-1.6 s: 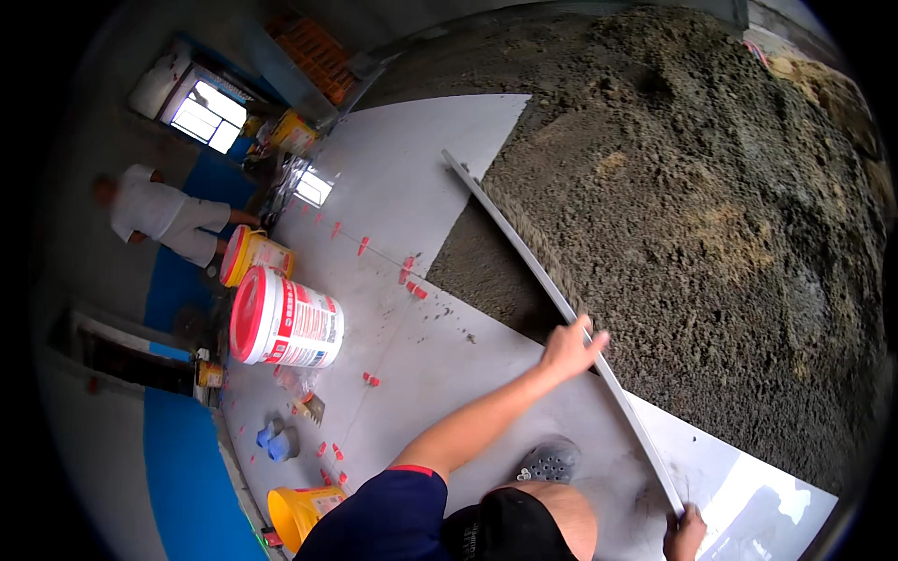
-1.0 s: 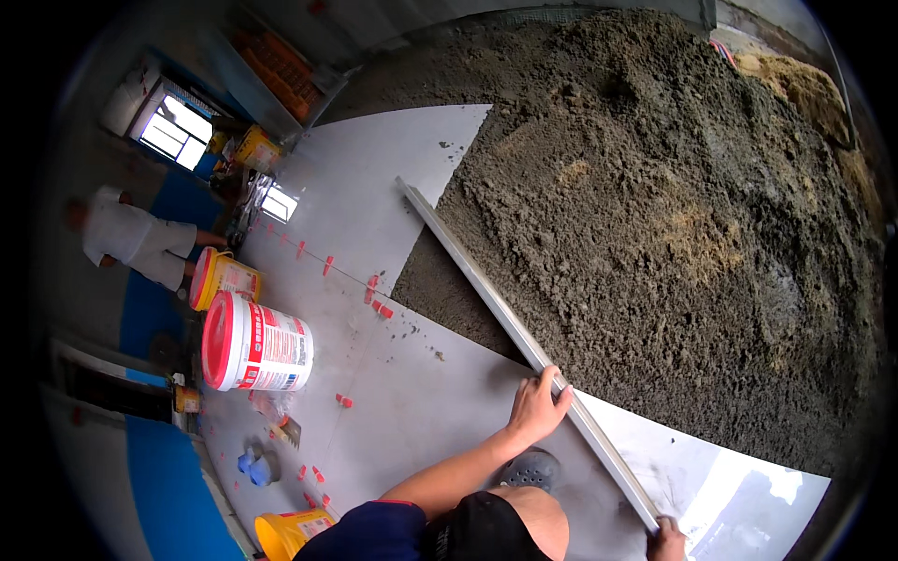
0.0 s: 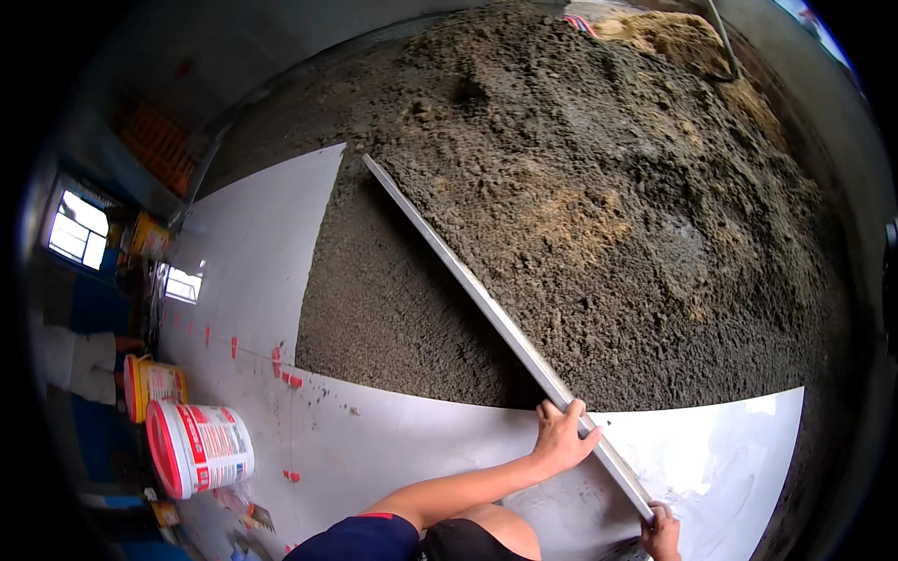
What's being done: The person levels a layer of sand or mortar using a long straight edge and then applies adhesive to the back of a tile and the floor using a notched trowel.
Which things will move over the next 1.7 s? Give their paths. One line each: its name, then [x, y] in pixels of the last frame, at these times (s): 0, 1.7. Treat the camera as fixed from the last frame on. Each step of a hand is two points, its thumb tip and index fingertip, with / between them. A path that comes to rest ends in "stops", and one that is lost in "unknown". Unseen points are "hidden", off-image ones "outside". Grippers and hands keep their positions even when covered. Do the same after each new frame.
long aluminum straight edge: [512, 334] [562, 322]
left hand: [598, 430]/[581, 409] [509, 291]/[516, 280]
right hand: [641, 525]/[645, 506] [626, 491]/[634, 480]

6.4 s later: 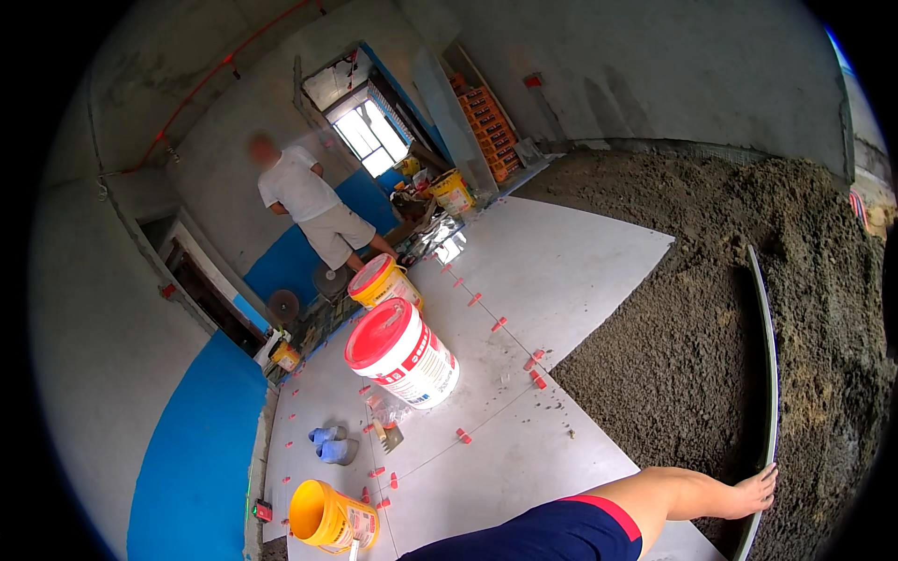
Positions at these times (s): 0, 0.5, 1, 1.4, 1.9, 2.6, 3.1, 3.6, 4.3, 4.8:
long aluminum straight edge: [772, 414] [774, 414] [778, 417] [762, 421] [752, 480] [778, 468] [795, 482] [787, 507] [742, 448] [704, 415]
left hand: [757, 508]/[771, 494] [757, 509]/[772, 494] [761, 512]/[774, 498] [747, 511]/[765, 495] [746, 468]/[765, 462] [775, 473]/[780, 473] [774, 535]/[776, 533] outside [732, 470]/[742, 471] [701, 405]/[708, 406]

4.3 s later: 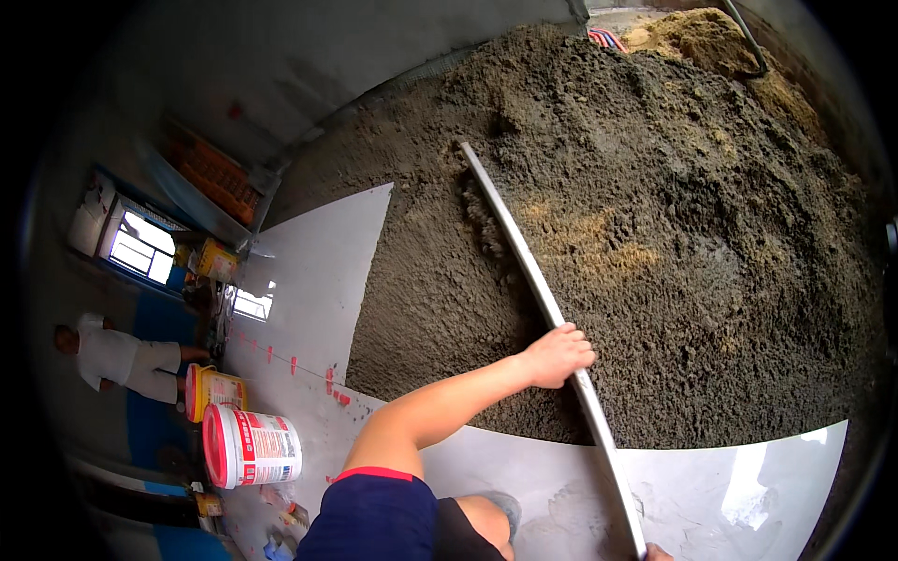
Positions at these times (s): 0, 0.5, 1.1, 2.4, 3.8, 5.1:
long aluminum straight edge: [568, 339] [497, 338] [496, 377] [478, 341] [513, 331] [589, 301]
left hand: [568, 371]/[579, 366] [490, 328]/[497, 325] [492, 380]/[499, 375] [471, 332]/[474, 328] [532, 398]/[498, 358] [608, 365]/[601, 348]
right hand: outside/[645, 546] [562, 533]/[574, 521] [610, 545]/[618, 533] [609, 496]/[623, 492] [559, 542]/[576, 523] [611, 528]/[628, 505]

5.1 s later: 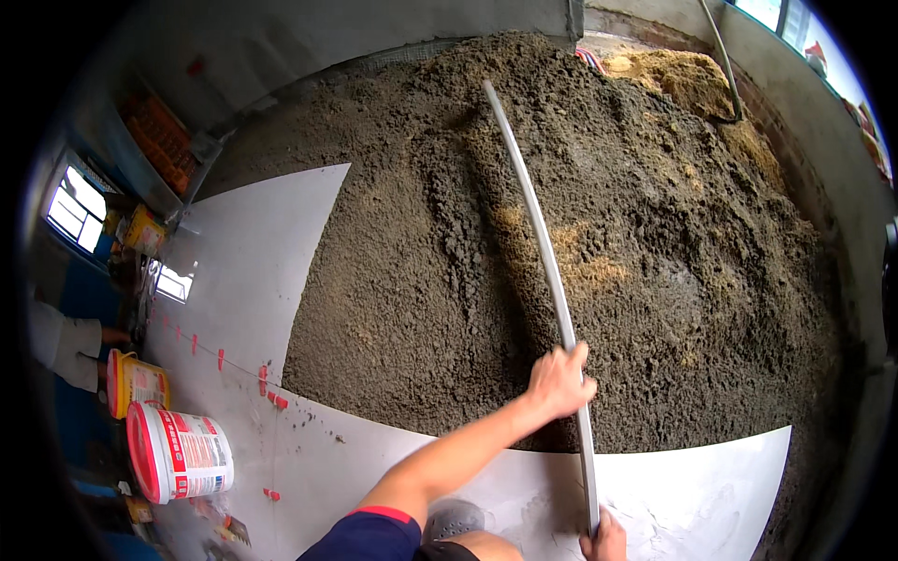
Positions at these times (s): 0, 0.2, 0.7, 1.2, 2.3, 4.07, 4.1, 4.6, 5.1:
long aluminum straight edge: [563, 311] [544, 284] [497, 339] [494, 303] [458, 334] [442, 351] [444, 336] [477, 372] [503, 347]
left hand: [584, 376]/[576, 358] [566, 333]/[556, 316] [537, 413]/[526, 398] [517, 344]/[507, 330] [496, 377]/[483, 367] [470, 378]/[458, 369] [472, 362]/[461, 354] [513, 420]/[503, 412] [525, 436]/[519, 424]
right hand: [584, 531]/[598, 508] [574, 504]/[585, 481] [580, 547]/[586, 521] [558, 507]/[569, 478] [573, 522]/[572, 499] [569, 510]/[569, 489] [565, 503]/[565, 482] [569, 553]/[572, 532] outside/[548, 556]

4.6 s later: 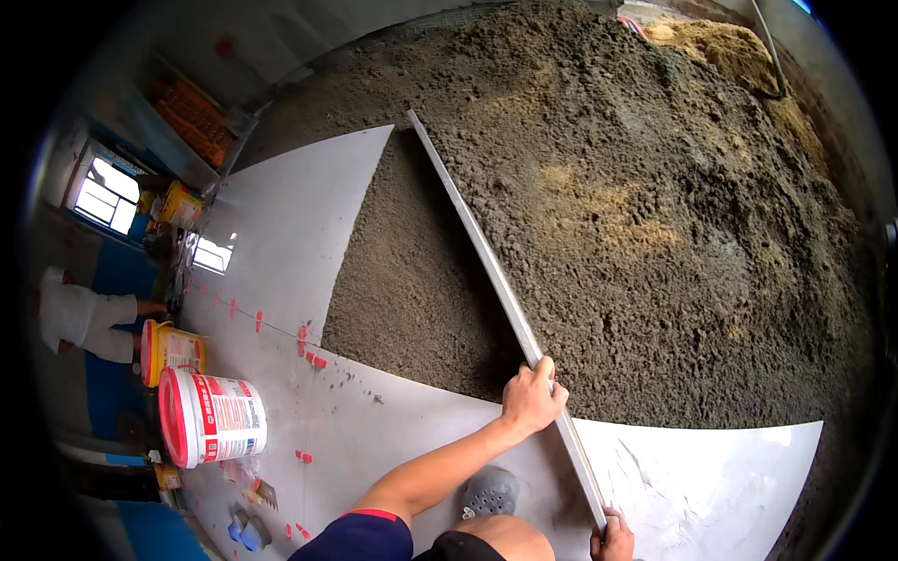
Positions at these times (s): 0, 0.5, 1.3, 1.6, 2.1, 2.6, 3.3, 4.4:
long aluminum straight edge: [522, 331] [549, 306] [664, 377] [647, 375] [660, 414] [758, 425] [754, 445] [754, 358]
left hand: [557, 383]/[547, 374] [568, 401]/[563, 387] [668, 527]/[687, 500] [656, 454]/[639, 424] [685, 458]/[647, 426] [767, 474]/[764, 440] [742, 505]/[763, 481] [753, 401]/[765, 375]
right hand: [599, 530]/[605, 507] [561, 553]/[578, 532] outside outside outside outside outside outside

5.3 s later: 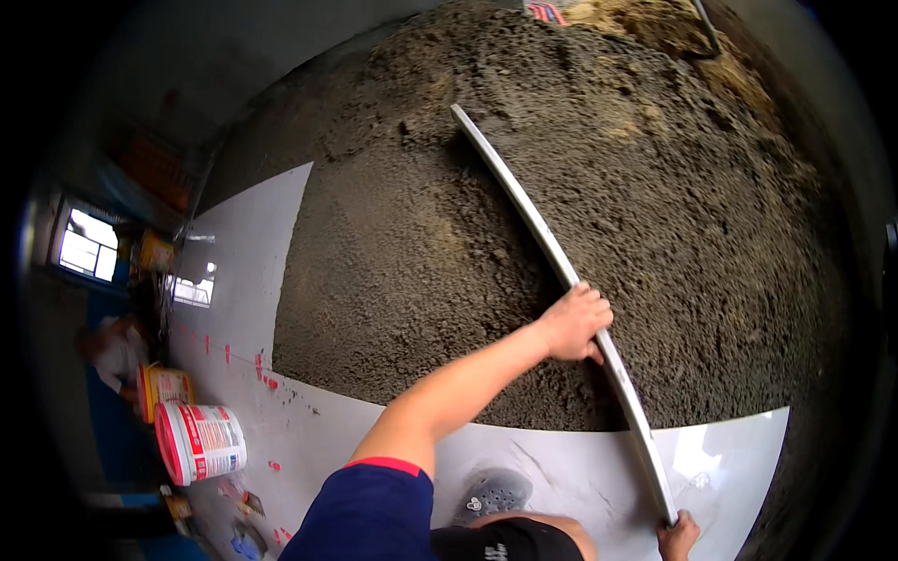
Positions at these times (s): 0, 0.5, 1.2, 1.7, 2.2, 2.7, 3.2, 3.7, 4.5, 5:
long aluminum straight edge: [586, 306] [486, 389] [514, 384] [605, 277] [497, 310] [609, 316] [596, 318] [698, 328] [725, 294] [708, 330]
left hand: [602, 360]/[600, 328] [531, 435]/[527, 421] [561, 433]/[551, 416] [616, 326]/[614, 303] [489, 317]/[465, 280] [633, 365]/[620, 335] [630, 372]/[600, 330] [700, 404]/[689, 358] [730, 338]/[718, 287] [716, 404]/[709, 359]
right hand: [660, 524]/[678, 516] [679, 530]/[689, 524] [686, 523]/[696, 516] [676, 497]/[697, 489] [610, 502]/[617, 484] [630, 541]/[644, 531] [631, 542]/[646, 526] [632, 549]/[644, 544] [675, 499]/[685, 495] [651, 544]/[663, 539]

